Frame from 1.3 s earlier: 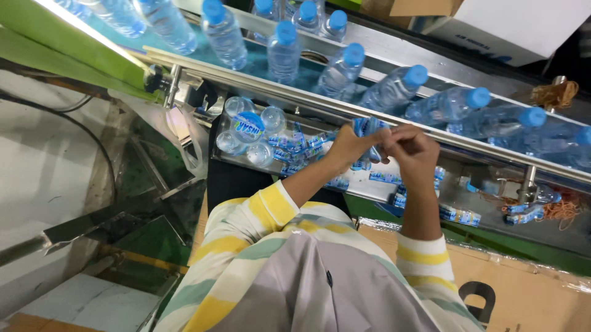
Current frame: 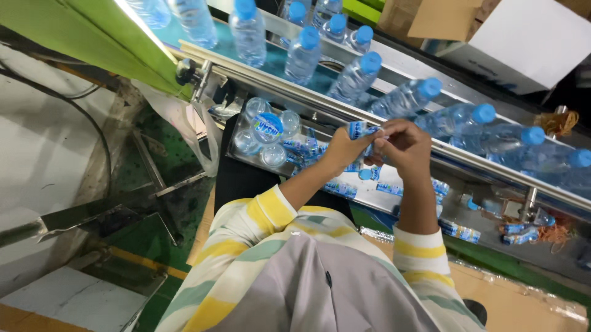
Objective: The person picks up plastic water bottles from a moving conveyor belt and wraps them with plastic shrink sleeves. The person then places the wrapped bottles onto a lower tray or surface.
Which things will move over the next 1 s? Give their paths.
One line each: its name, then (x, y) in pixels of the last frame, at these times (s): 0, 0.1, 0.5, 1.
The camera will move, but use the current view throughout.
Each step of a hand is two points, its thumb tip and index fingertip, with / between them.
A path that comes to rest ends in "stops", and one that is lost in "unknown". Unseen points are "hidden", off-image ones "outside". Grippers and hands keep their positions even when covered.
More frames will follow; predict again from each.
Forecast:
bundle of blue shrink sleeves: (361, 139) (355, 136) (348, 140) (352, 146)
single blue shrink sleeve: hidden (373, 133) (422, 100) (434, 103)
left hand: (377, 134)/(367, 142) (367, 125)/(362, 136) (361, 118)/(370, 134) (360, 144)/(378, 137)
right hand: (369, 145)/(380, 134) (370, 137)/(378, 130) (412, 103)/(413, 108) (411, 107)/(470, 71)

